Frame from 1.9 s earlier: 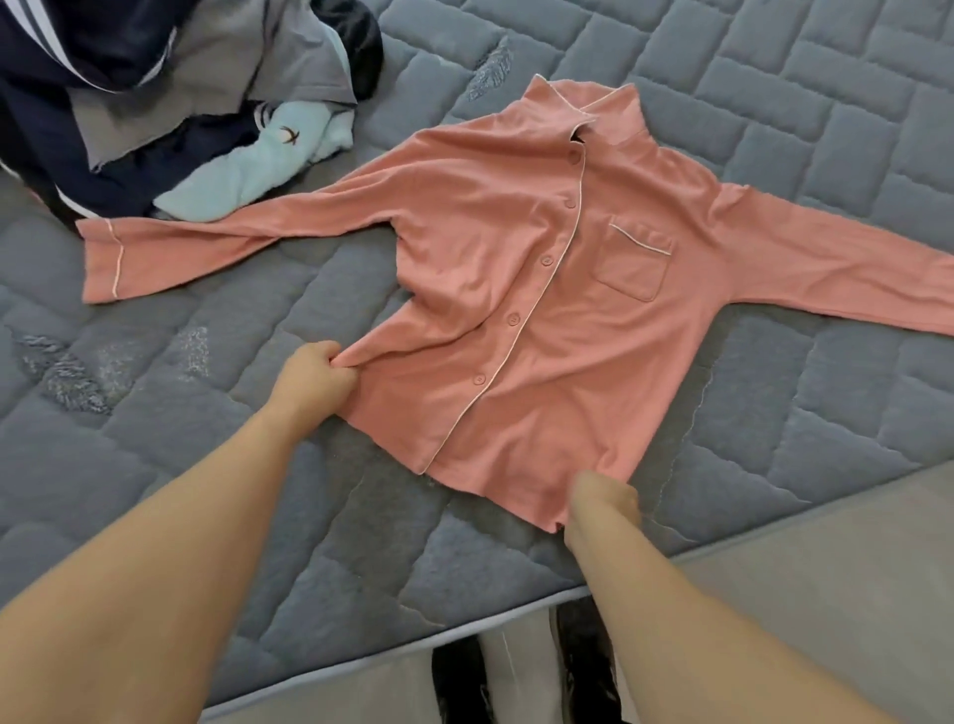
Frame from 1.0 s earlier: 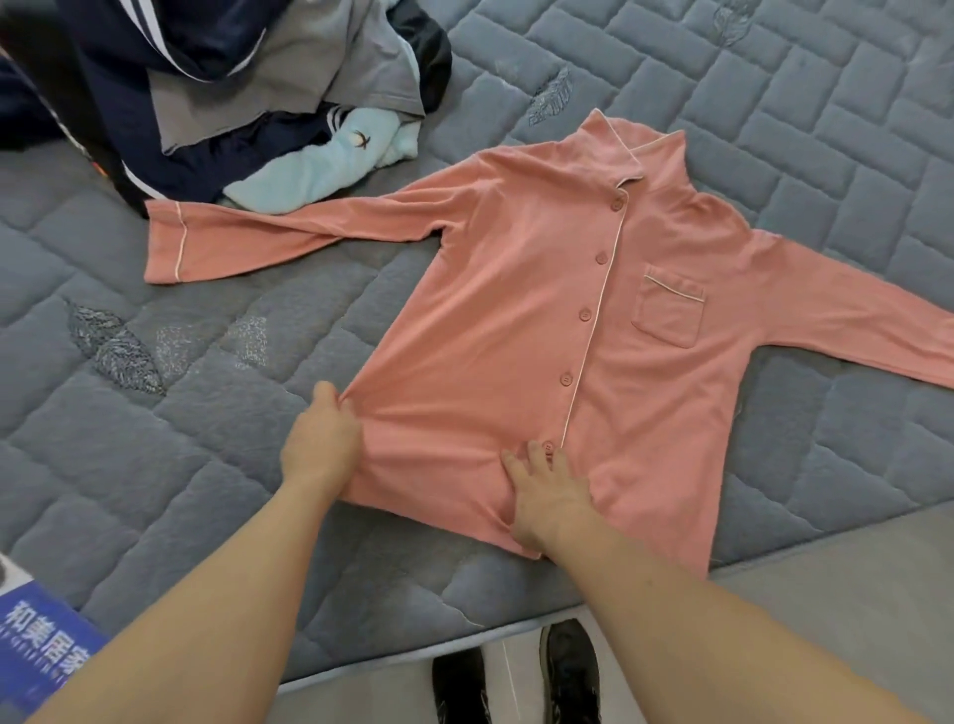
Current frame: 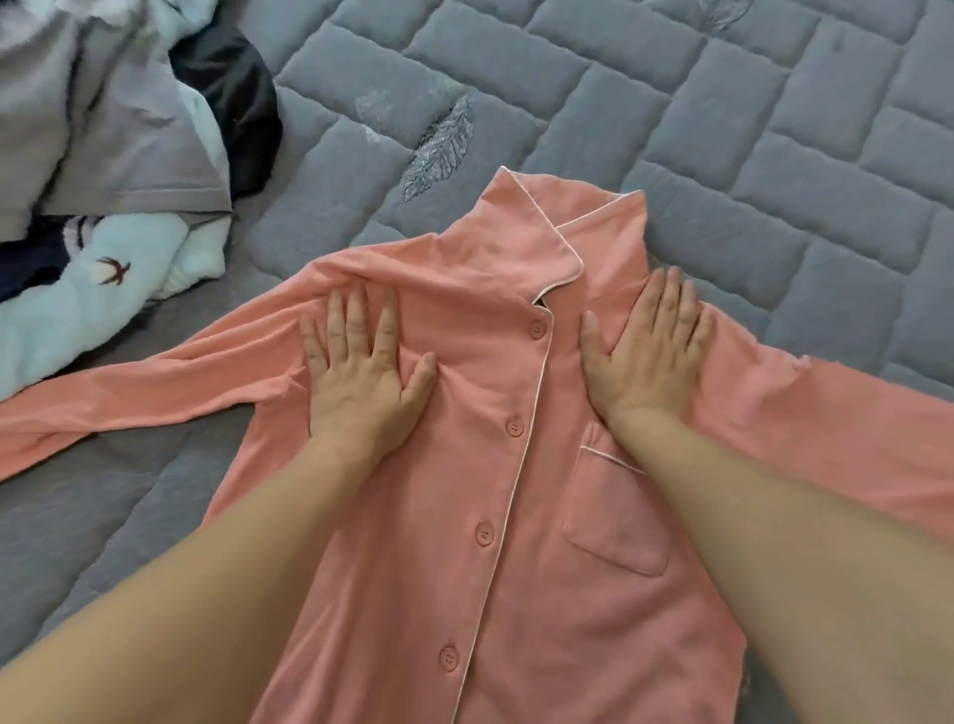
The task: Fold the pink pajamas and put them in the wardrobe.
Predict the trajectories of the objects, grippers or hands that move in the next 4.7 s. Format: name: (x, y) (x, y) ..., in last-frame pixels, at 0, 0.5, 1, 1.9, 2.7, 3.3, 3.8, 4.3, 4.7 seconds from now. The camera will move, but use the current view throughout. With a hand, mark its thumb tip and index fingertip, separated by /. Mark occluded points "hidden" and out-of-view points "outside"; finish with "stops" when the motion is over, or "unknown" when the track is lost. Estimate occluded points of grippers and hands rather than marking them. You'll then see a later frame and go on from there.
pink pajama top: (507, 493) (518, 462) (518, 456) (493, 517) (463, 515) (371, 492) (348, 489) (299, 516) (250, 483)
left hand: (427, 351)/(382, 291) (527, 203)/(520, 199) (552, 230)/(558, 223) (510, 345)/(501, 282) (363, 352)/(335, 291) (211, 345)/(193, 346) (90, 298)/(110, 302) (76, 301)/(38, 308) outside
right hand: (593, 315)/(669, 278) (618, 319)/(672, 281) (628, 322)/(676, 288) (655, 303)/(666, 267) (556, 313)/(606, 281) (389, 319)/(429, 263) (395, 320)/(436, 265) (248, 323)/(289, 258) (267, 327)/(307, 269)

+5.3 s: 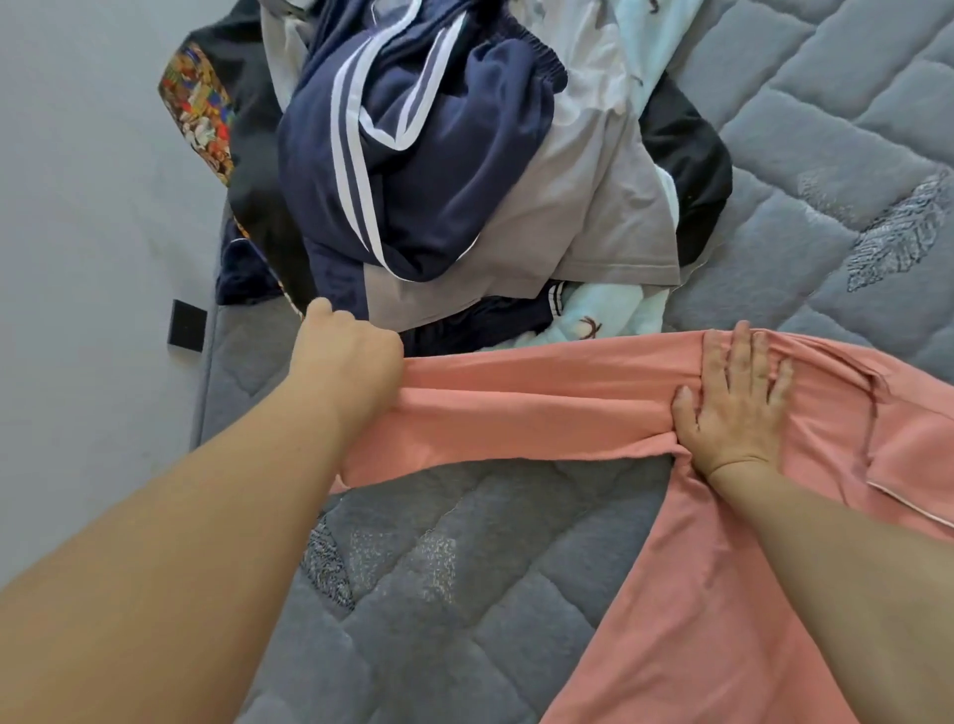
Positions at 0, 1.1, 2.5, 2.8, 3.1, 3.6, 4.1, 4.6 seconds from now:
pink pajama top: (730, 560) outside (953, 670) outside outside outside outside outside
left hand: (383, 353)/(377, 365) outside (788, 449)/(739, 400) outside outside outside outside outside
right hand: (688, 389)/(719, 336) outside outside outside outside outside outside outside

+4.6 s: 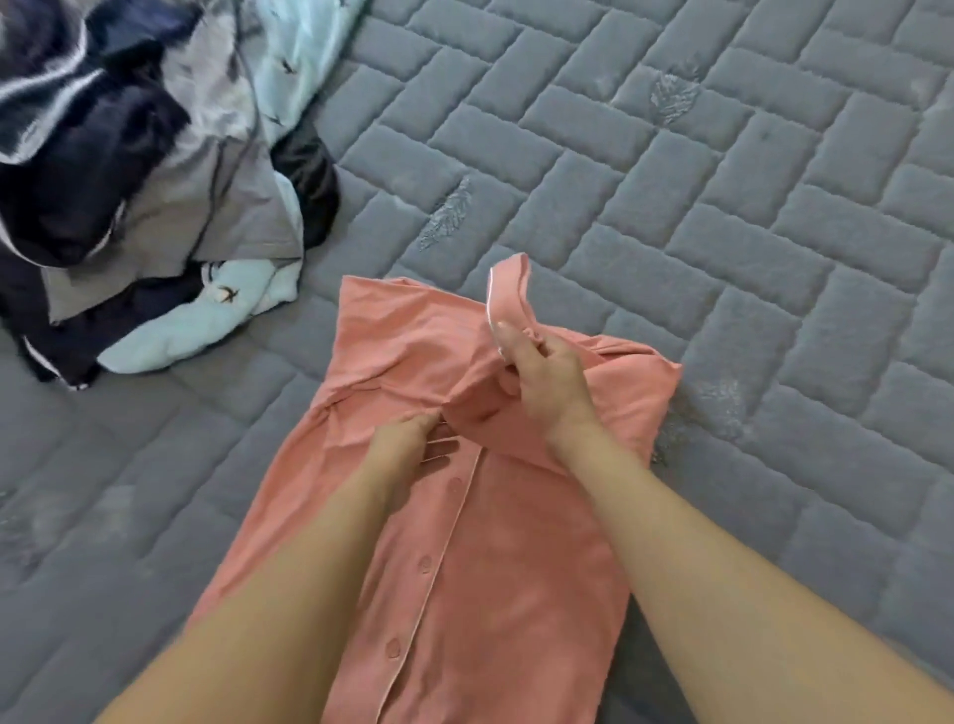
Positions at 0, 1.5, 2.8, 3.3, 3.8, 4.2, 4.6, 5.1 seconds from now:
pink pajama top: (455, 515) (461, 472) (452, 493) (437, 508) (450, 501) (479, 472) (479, 472) (471, 403)
left hand: (439, 414)/(452, 413) (340, 288)/(345, 294) (316, 480)/(289, 441) (212, 586)/(203, 611) (308, 505)/(323, 463) (340, 455)/(350, 439) (361, 421)/(373, 430) (323, 274)/(333, 260)
right hand: (499, 325)/(501, 353) (680, 379)/(693, 368) (374, 561)/(404, 493) outside/(306, 658) (394, 664)/(383, 655) (481, 620)/(531, 579) (540, 585)/(512, 556) (594, 355)/(590, 309)

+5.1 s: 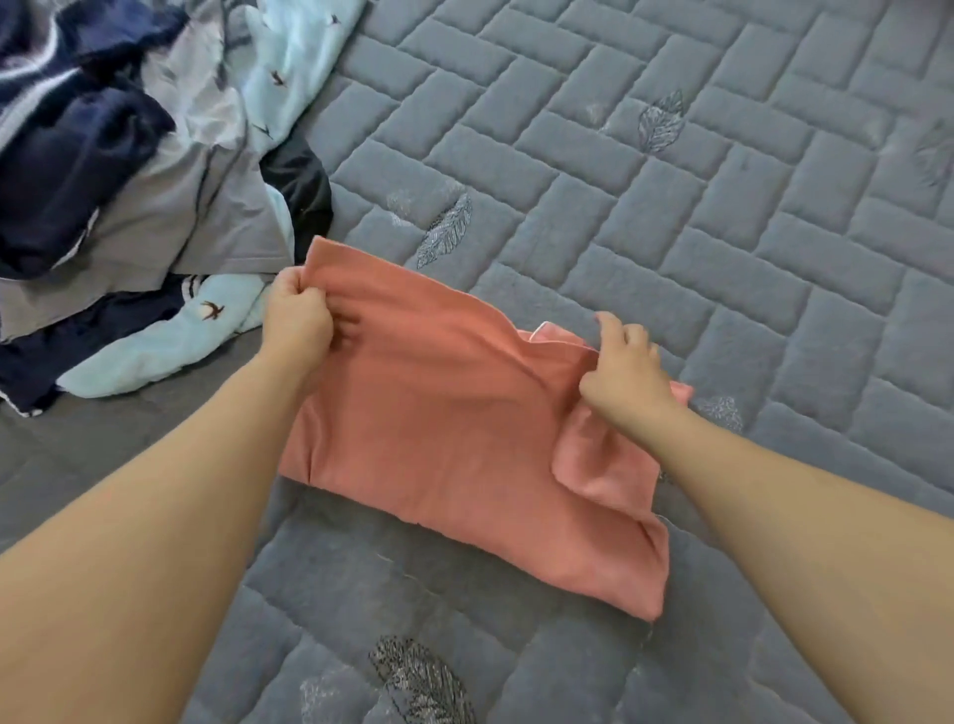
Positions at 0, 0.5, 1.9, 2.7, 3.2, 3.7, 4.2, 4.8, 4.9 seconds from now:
pink pajama top: (477, 425) (494, 441) (481, 438) (436, 428) (470, 440) (106, 265) (532, 433) (555, 461) (534, 451)
left hand: (321, 291)/(331, 277) (517, 373)/(524, 334) (269, 462)/(282, 442) (335, 406)/(336, 425) (333, 417)/(328, 428) outside (617, 551)/(613, 534) (488, 452)/(473, 472) (439, 430)/(435, 454)
right hand: (600, 374)/(593, 328) (650, 450)/(641, 451) (374, 346)/(415, 296) (380, 313)/(412, 302) (389, 316)/(398, 305) (180, 0)/outside (716, 363)/(707, 356) (631, 352)/(622, 359) (584, 326)/(572, 338)

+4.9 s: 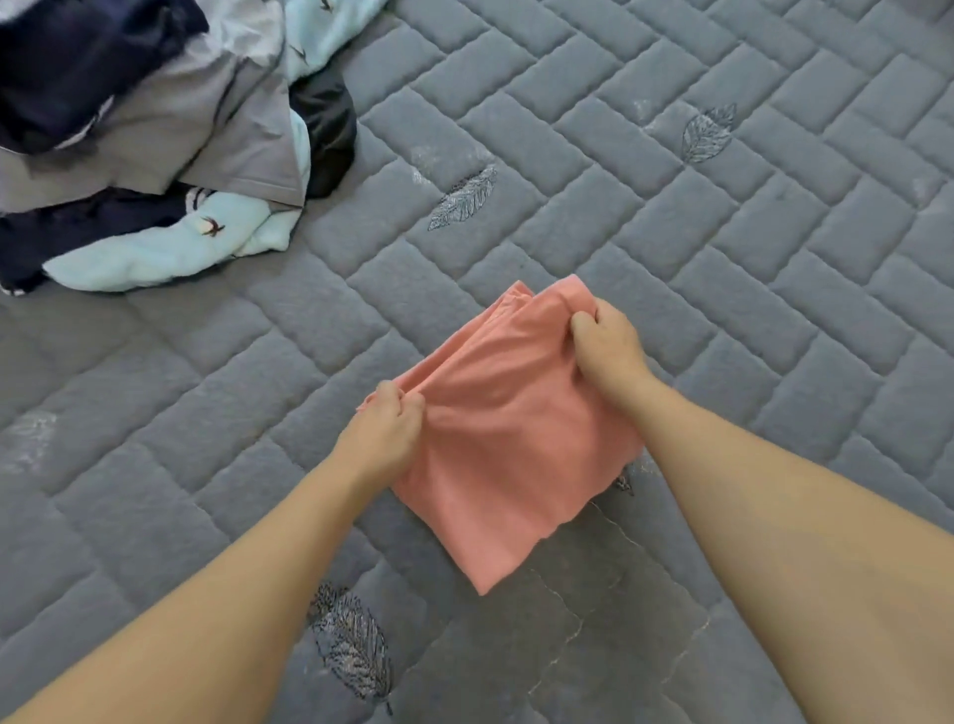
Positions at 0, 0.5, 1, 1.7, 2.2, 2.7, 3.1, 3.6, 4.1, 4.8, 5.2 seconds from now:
pink pajama top: (504, 433) (499, 435) (504, 432) (503, 422) (506, 431) (499, 445) (497, 439) (578, 453) hidden hidden hidden
left hand: (415, 392)/(406, 416) (414, 381)/(389, 390) (418, 379)/(389, 393) (429, 498)/(430, 489) (452, 398)/(401, 365) (427, 378)/(405, 391) (435, 375)/(412, 389) (528, 415)/(533, 423) unknown
right hand: (582, 320)/(567, 329) (542, 311)/(548, 319) (541, 310)/(549, 314) (526, 384)/(539, 342) (495, 304)/(549, 305) (503, 300)/(538, 318) (504, 298)/(538, 317) (720, 407)/(695, 396) unknown

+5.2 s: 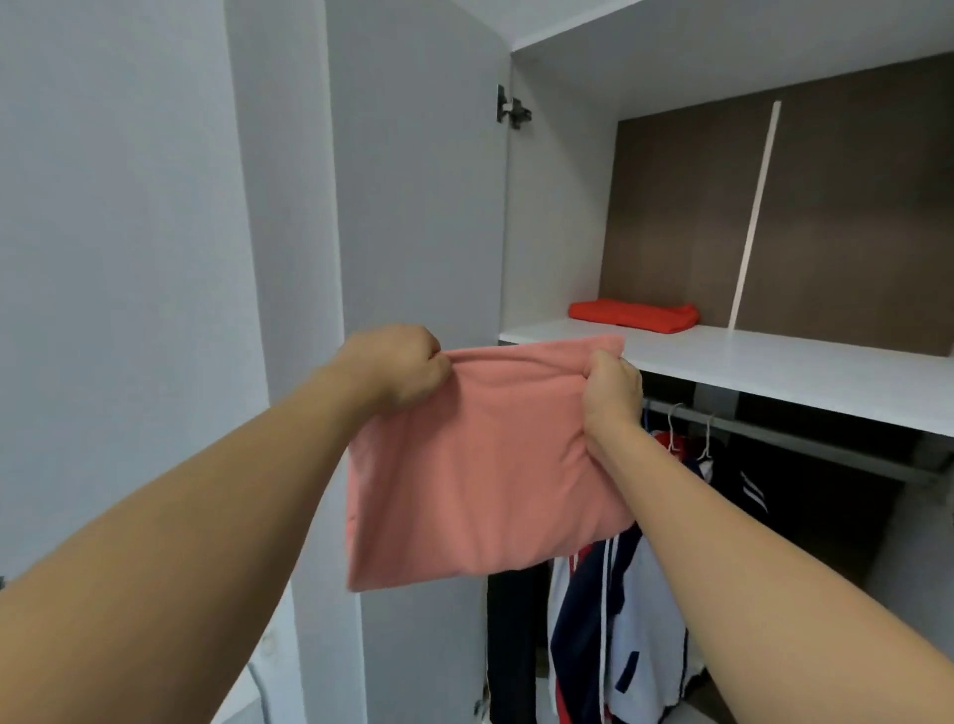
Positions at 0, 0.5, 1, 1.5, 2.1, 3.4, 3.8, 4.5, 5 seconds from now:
pink pajama top: (489, 463) (633, 307) (807, 337) (803, 368) (838, 368) (863, 347) (809, 327) (809, 327) hidden
left hand: (436, 353)/(417, 372) (584, 243)/(585, 249) (749, 279)/(750, 281) (779, 342)/(773, 344) (811, 348)/(801, 342) (825, 308)/(809, 312) (796, 284)/(793, 265) (910, 322)/outside unknown
right hand: (599, 357)/(586, 371) (725, 242)/(722, 249) (900, 288)/(930, 287) (848, 346)/(861, 356) (876, 358)/(896, 364) (904, 302)/(918, 308) (879, 301)/(904, 287) outside unknown

